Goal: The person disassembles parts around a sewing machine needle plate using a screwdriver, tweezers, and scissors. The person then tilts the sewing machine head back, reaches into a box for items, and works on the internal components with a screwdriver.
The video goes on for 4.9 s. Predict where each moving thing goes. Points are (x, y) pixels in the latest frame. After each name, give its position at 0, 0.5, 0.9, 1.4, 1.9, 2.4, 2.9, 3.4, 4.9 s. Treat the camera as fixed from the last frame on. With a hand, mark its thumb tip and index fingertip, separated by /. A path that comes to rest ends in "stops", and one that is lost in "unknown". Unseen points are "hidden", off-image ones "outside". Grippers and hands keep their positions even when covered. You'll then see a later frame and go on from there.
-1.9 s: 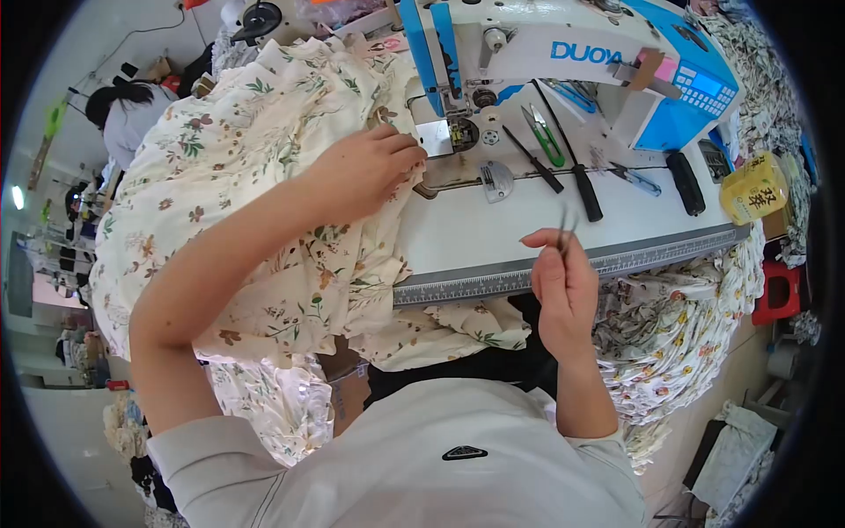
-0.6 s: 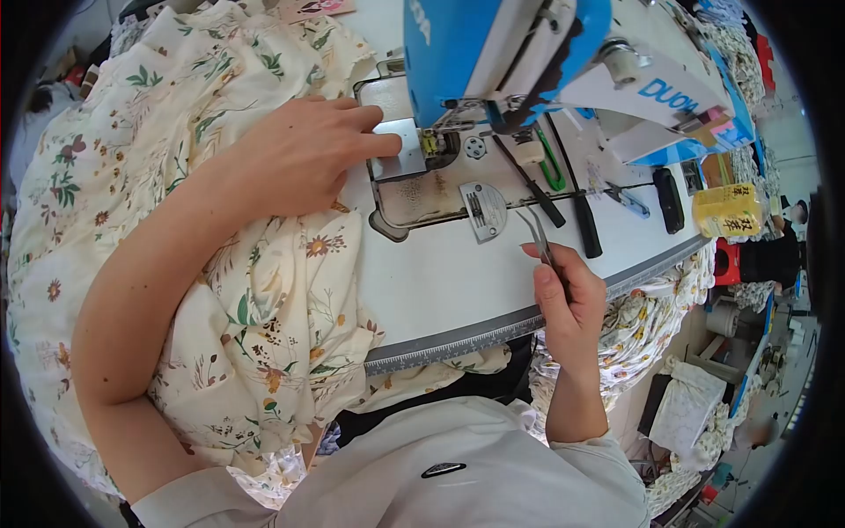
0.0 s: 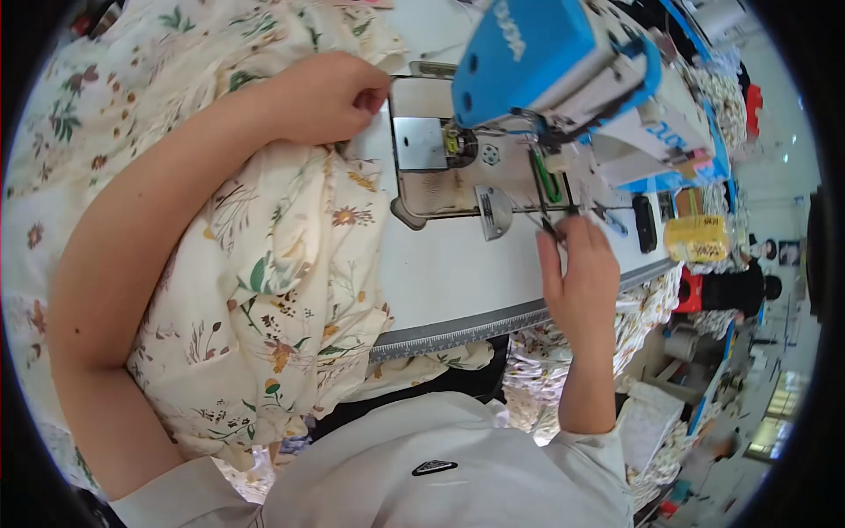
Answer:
short black screwdriver: (543, 211) (442, 184) (447, 180) (462, 203) (461, 206) (427, 196) (562, 245) (548, 231) (500, 178)
metal tweezers: (549, 228) (447, 183) (457, 178) (446, 199) (457, 216) (411, 194) (559, 234) (543, 221) hidden
square metal slide plate: (420, 144) (420, 144) (420, 144) (420, 144) (410, 144) (393, 144) (390, 144) (385, 142) (399, 158)
cream floral fabric: (224, 238) (282, 285) stops
left hand: (352, 106)/(358, 101) (358, 100)/(370, 93) (363, 84)/(378, 76) (363, 57)/(375, 45) (384, 121)/(392, 100) (375, 160)/(401, 108) (361, 163)/(393, 117) (354, 147)/(347, 113) (415, 132)/(425, 122)
right hand: (545, 236)/(557, 229) (447, 216)/(451, 180) (444, 201)/(446, 177) (432, 211)/(417, 196) (465, 229)/(473, 197) (434, 218)/(441, 184) (558, 252)/(567, 228) (543, 244)/(560, 214) (484, 186)/(502, 171)

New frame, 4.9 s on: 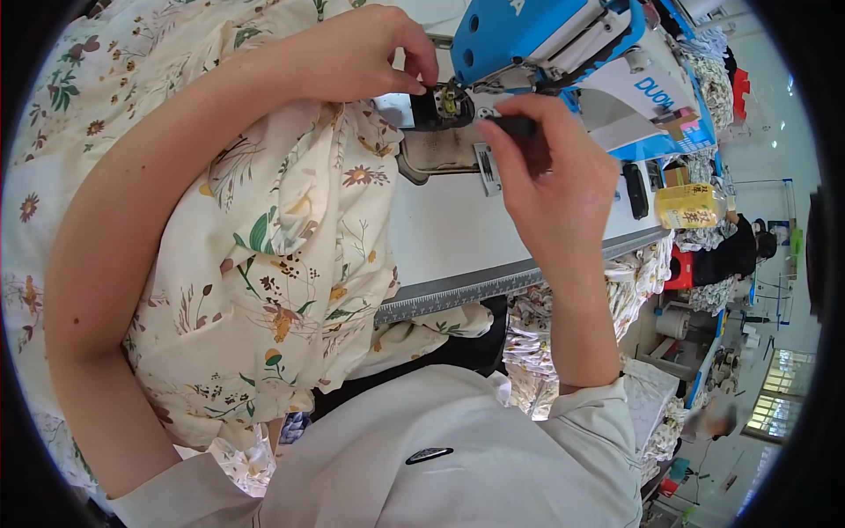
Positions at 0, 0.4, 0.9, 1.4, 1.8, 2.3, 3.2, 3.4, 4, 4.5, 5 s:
short black screwdriver: (502, 124) (481, 100) (443, 97) (436, 87) (437, 88) (448, 91) (451, 92) (450, 93) (461, 96) stops
left hand: (417, 88)/(425, 80) (439, 111)/(445, 107) (435, 102)/(441, 91) (428, 93)/(435, 84) (429, 98)/(435, 88) (439, 100)/(446, 89) (435, 102)/(442, 92) (440, 102)/(447, 90) (445, 111)/(448, 94) (439, 102)/(447, 91) (436, 103)/(450, 98)
right hand: (488, 130)/(505, 115) (462, 102)/(469, 89) (463, 76)/(471, 77) (453, 68)/(465, 73) (456, 72)/(469, 76) (475, 79)/(470, 72) (473, 88)/(470, 85) (474, 89)/(474, 81) (491, 84)/(495, 84) (476, 85)/(484, 73) (470, 78)/(479, 74)

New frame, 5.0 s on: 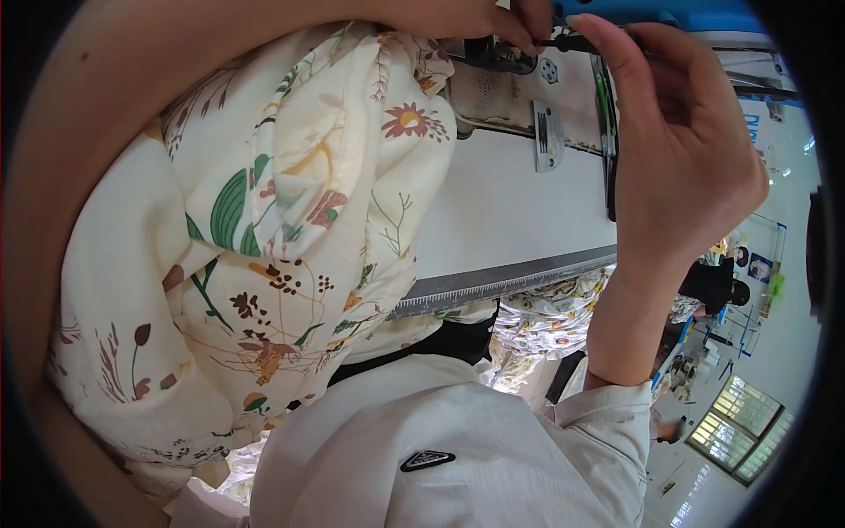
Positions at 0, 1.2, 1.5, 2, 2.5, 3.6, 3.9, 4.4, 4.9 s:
short black screwdriver: (576, 44) (577, 49) (575, 46) (574, 48) (578, 49) (588, 43) (582, 41) (585, 40) (686, 223)
right hand: (606, 26)/(618, 26) (600, 28)/(617, 29) (602, 27)/(619, 29) (594, 24)/(626, 44) (603, 34)/(621, 34) (619, 49)/(636, 34) (618, 42)/(634, 31) (611, 44)/(620, 20) (703, 256)/(717, 249)

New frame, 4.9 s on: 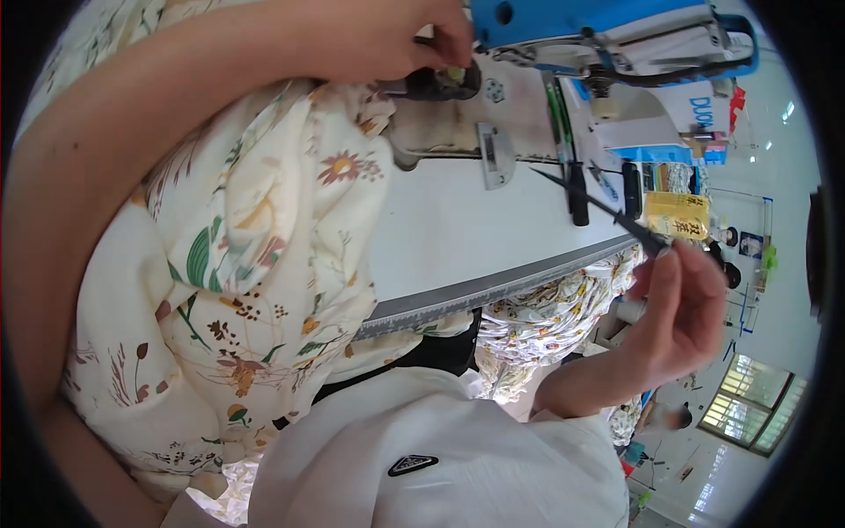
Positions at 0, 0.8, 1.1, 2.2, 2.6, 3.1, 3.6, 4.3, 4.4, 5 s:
short black screwdriver: (621, 219) (556, 167) (557, 170) (538, 177) stops
long black screwdriver: (574, 165) (574, 165) (574, 165) (677, 268) (691, 243) (586, 4) (524, 16) (515, 23) (514, 24) (509, 33)
left hand: (439, 68)/(458, 59) (429, 33)/(440, 33) (440, 42)/(449, 41) (421, 14)/(431, 9) (433, 26)/(439, 22) (446, 42)/(458, 37) (465, 58)/(461, 45) stops
right hand: (660, 247)/(674, 238) (553, 212)/(576, 206) (564, 209)/(583, 204) (686, 314)/(696, 305) unknown

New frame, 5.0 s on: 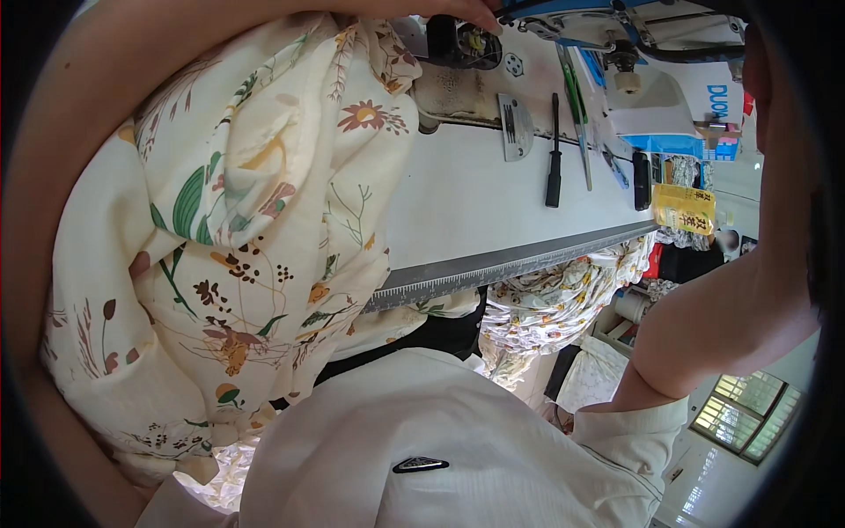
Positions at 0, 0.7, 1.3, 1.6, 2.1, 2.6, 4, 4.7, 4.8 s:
short black screwdriver: (554, 154) (554, 154) (554, 154) (554, 154) (554, 154) (554, 154) (556, 163) (526, 89) (518, 93)
long black screwdriver: (535, 5) (530, 9) outside outside outside outside (533, 80) stops
left hand: (491, 24)/(490, 15) (488, 22)/(484, 12) (488, 19)/(488, 10) (485, 21)/(485, 11) (487, 19)/(488, 10) (488, 20)/(488, 11) outside (437, 20)/(470, 17) (438, 25)/(473, 19)

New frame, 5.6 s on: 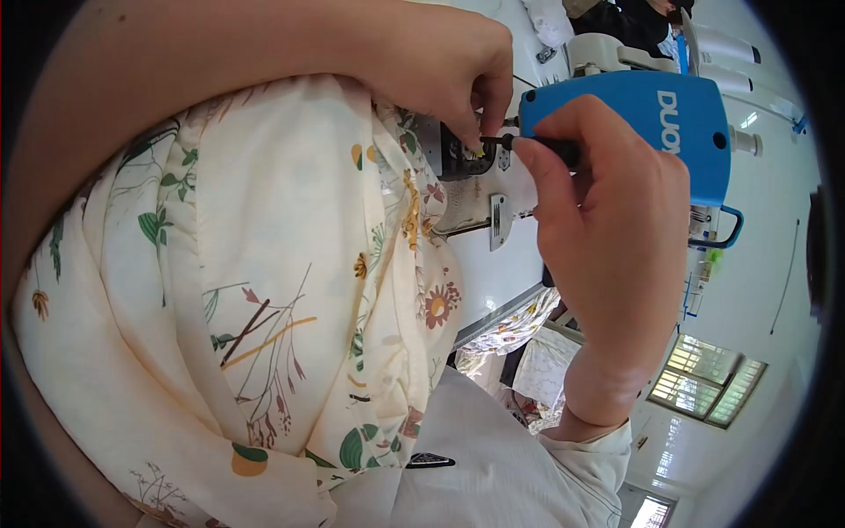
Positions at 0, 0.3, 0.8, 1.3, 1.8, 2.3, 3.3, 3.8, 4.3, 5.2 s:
short black screwdriver: (535, 145) (539, 152) (527, 151) (519, 165) (512, 149) (495, 165) (507, 190) (512, 190) (512, 183) (544, 198)
left hand: (466, 142)/(488, 130) (481, 146)/(496, 137) (486, 147)/(498, 133) (485, 147)/(497, 137) (490, 140)/(502, 134) (486, 147)/(499, 132) (490, 157)/(499, 148) (492, 155)/(500, 148) (485, 152)/(492, 149) (492, 157)/(502, 153)
right hand: (536, 142)/(554, 145) (543, 142)/(559, 145) (557, 156)/(577, 142) (547, 162)/(568, 151) (560, 166)/(566, 150) (556, 178)/(557, 158) (570, 212)/(571, 182) (568, 215)/(574, 192) (568, 210)/(567, 189) (563, 211)/(575, 187)

